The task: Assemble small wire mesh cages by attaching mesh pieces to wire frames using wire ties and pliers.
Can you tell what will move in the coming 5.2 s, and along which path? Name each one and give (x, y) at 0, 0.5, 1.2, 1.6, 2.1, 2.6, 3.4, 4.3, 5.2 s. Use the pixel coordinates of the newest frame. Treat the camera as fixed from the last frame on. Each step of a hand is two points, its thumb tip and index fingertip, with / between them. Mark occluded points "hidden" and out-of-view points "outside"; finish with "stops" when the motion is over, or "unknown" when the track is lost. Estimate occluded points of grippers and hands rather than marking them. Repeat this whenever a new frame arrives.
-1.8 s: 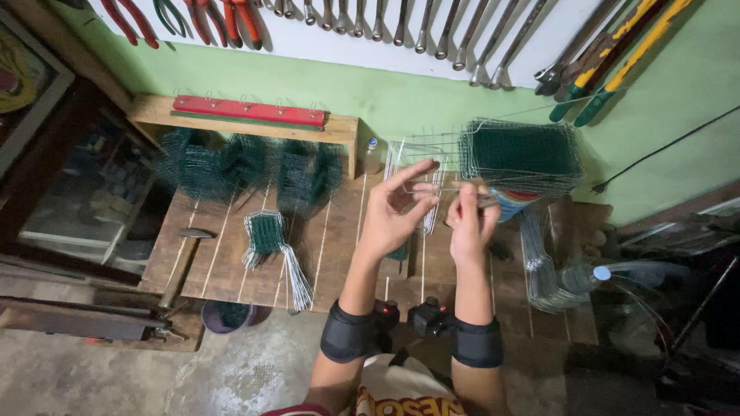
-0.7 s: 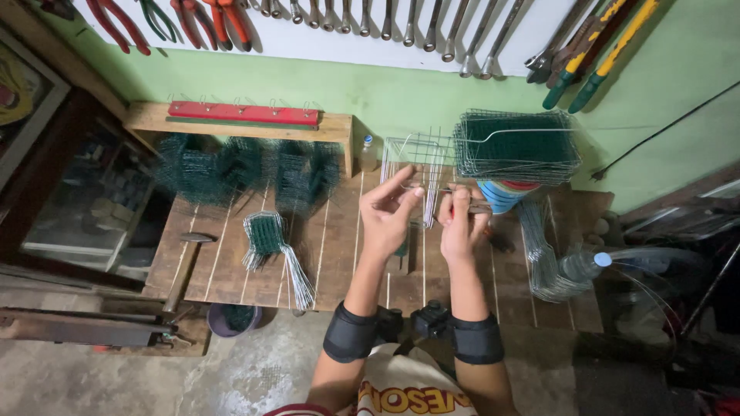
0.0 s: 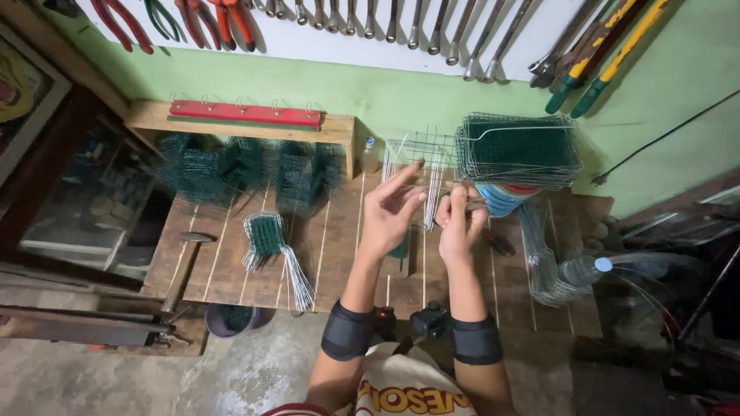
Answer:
small green mesh piece: (425, 159) (420, 162) (421, 162) (415, 166) (417, 163) (414, 161) (413, 161) (410, 186) (447, 162)
bent wire frame with long tail: (460, 162) (455, 165) (452, 163) (445, 166) (446, 165) (444, 160) (440, 161) (418, 189) (442, 175)
left hand: (422, 196)/(418, 164) (416, 190)/(407, 168) (429, 202)/(424, 174) (421, 198)/(413, 180) (426, 199)/(419, 175) (428, 201)/(414, 173) (423, 198)/(410, 168) (385, 190)/(372, 147) (423, 207)/(416, 194)
right hand: (460, 187)/(448, 189) (450, 189)/(436, 196) (448, 190)/(434, 191) (440, 194)/(429, 194) (444, 192)/(437, 188) (447, 191)/(437, 188) (442, 193)/(431, 191) (440, 198)/(441, 178) (473, 179)/(467, 187)

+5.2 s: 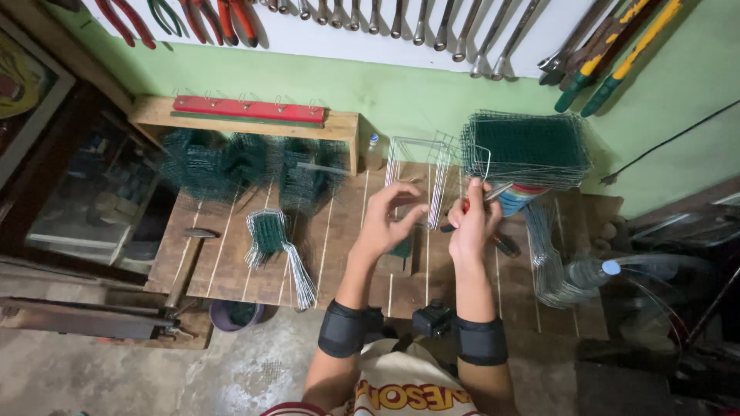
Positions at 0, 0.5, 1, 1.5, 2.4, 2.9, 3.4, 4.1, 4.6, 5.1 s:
small green mesh piece: (451, 162) (440, 165) (443, 165) (445, 169) (431, 167) (434, 168) (427, 167) stops
bent wire frame with long tail: (445, 176) (433, 181) (435, 180) (436, 184) (424, 186) (426, 186) (422, 185) (418, 187) stops
left hand: (425, 208)/(419, 194) (412, 193)/(407, 176) (413, 192)/(410, 179) (424, 202)/(425, 179) (418, 198)/(416, 184) (415, 195)/(416, 180) (413, 194)/(412, 179) (433, 209)/(431, 184) (429, 205)/(426, 181) (432, 209)/(425, 180)
right hand: (478, 180)/(471, 188) (464, 184)/(454, 184) (469, 186)/(460, 187) (470, 185)/(461, 184) (463, 191)/(455, 190) (465, 192)/(455, 192) (460, 191)/(451, 191) stops

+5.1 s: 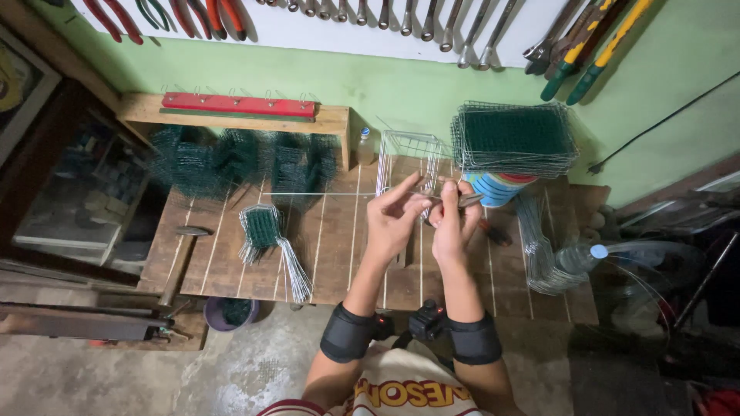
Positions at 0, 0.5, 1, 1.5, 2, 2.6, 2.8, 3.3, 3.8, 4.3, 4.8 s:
red-handled needle-nose pliers: (462, 202) (459, 204) (457, 204) (458, 203) (466, 204) (475, 200) (475, 199) (459, 202) (434, 202) (352, 215) (325, 229)
small green mesh piece: (419, 161) (414, 159) (413, 160) (416, 160) (418, 162) (421, 180) (421, 184) (415, 184) (397, 193) (334, 213) (301, 221)
bent wire frame with long tail: (407, 177) (403, 174) (402, 176) (404, 175) (404, 174) (415, 180) (416, 182) (412, 184) (394, 204) (338, 221) (302, 226)
left hand: (427, 203)/(419, 174) (417, 197)/(412, 173) (415, 193)/(414, 174) (414, 196)/(413, 174) (410, 195)/(408, 171) (406, 205)/(393, 152) (406, 199)/(373, 156) (391, 194)/(384, 167) (375, 210)/(371, 187) (336, 220)/(332, 199) (286, 228)/(292, 211)
right hand: (451, 184)/(441, 184) (444, 187)/(437, 189) (444, 187)/(437, 189) (445, 185)/(437, 187) (458, 183)/(450, 188) (455, 187)/(453, 186) (450, 193)/(451, 192) (435, 198)/(438, 195) (418, 194)/(417, 190) (335, 214)/(337, 208) (310, 232)/(313, 233)

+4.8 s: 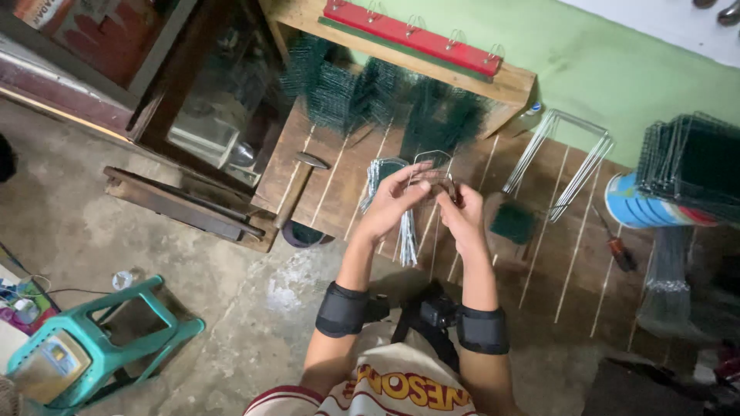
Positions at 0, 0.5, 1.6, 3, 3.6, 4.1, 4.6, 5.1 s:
red-handled needle-nose pliers: (454, 194) (439, 188) (422, 187) (430, 201) (472, 178) (533, 172) (531, 172) (548, 165)
small green mesh piece: (430, 176) (405, 165) (397, 160) (401, 165) (470, 247) stops
bent wire frame with long tail: (430, 183) (407, 173) (400, 167) (404, 172) (460, 246) stops
left hand: (424, 185)/(431, 165) (394, 181)/(394, 171) (386, 186)/(382, 177) (384, 188)/(378, 177) (403, 158)/(391, 132) (435, 154)/(418, 108) (430, 154)/(412, 109) (437, 154)/(419, 110)
right hand: (437, 192)/(438, 192) (424, 185)/(434, 199) (411, 184)/(419, 192) (417, 199)/(426, 205) (471, 183)/(471, 159) (523, 182)/(526, 143) (522, 185)/(520, 146) (532, 181)/(533, 140)

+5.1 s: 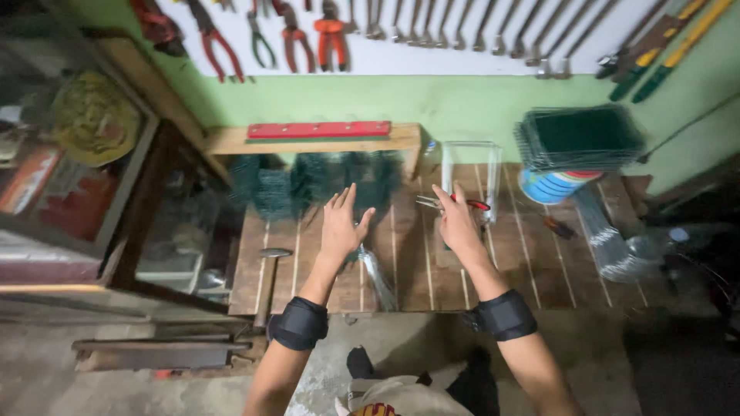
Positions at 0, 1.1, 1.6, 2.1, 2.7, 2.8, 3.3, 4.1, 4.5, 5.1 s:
red-handled needle-nose pliers: (453, 202) (597, 242) (619, 293) (599, 303) (619, 310) (621, 313) (646, 313) (690, 313) (707, 326) (600, 278)
bent wire frame with long tail: hidden hidden hidden (577, 285) (587, 281) (588, 281) (608, 282) (642, 283) (651, 287) (554, 216)
left hand: (371, 211)/(351, 184) (522, 251)/(509, 220) (560, 286)/(559, 260) (568, 307)/(568, 285) (573, 280)/(566, 274) (571, 280)/(562, 278) (593, 288)/(587, 282) (620, 288)/(610, 279) (631, 281)/(621, 260) (532, 234)/(532, 216)
right hand: (448, 217)/(436, 187) (592, 250)/(590, 225) (611, 291)/(623, 292) (597, 301)/(598, 299) (613, 304)/(612, 295) (616, 306)/(614, 296) (638, 305)/(642, 295) (673, 295)/(683, 292) (685, 310)/(696, 305) (582, 266)/(589, 248)

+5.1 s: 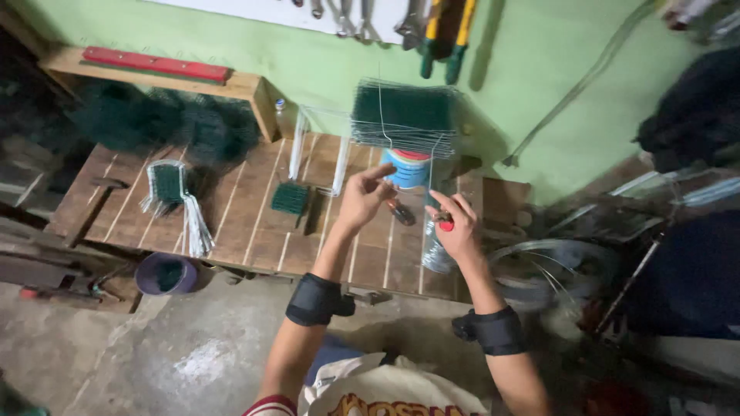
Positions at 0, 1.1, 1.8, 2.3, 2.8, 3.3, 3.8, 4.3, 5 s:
red-handled needle-nose pliers: (445, 220) (367, 197) (364, 190) (365, 183) (370, 168) (359, 172) (356, 174) (360, 175) (360, 168)
bent wire frame with long tail: (407, 164) (273, 138) (272, 150) (274, 151) (289, 148) (314, 167) (310, 163) (319, 153) (319, 145)
small green mesh piece: hidden (347, 193) (340, 192) (344, 175) (340, 170) (320, 172) (313, 170) (321, 165) (317, 158)
left hand: (390, 183)/(394, 167) (281, 158)/(285, 142) (277, 171)/(280, 155) (277, 173)/(280, 155) (287, 171)/(287, 150) (296, 173)/(302, 152) (285, 163)/(288, 140) (294, 158)/(299, 140) (288, 146)/(297, 127)
right hand: (432, 210)/(432, 192) (351, 214)/(364, 180) (348, 207)/(357, 166) (349, 190)/(361, 161) (356, 169)/(353, 168) (351, 170)/(342, 165) (334, 168)/(354, 141) (340, 175)/(351, 148) (341, 158)/(359, 136)

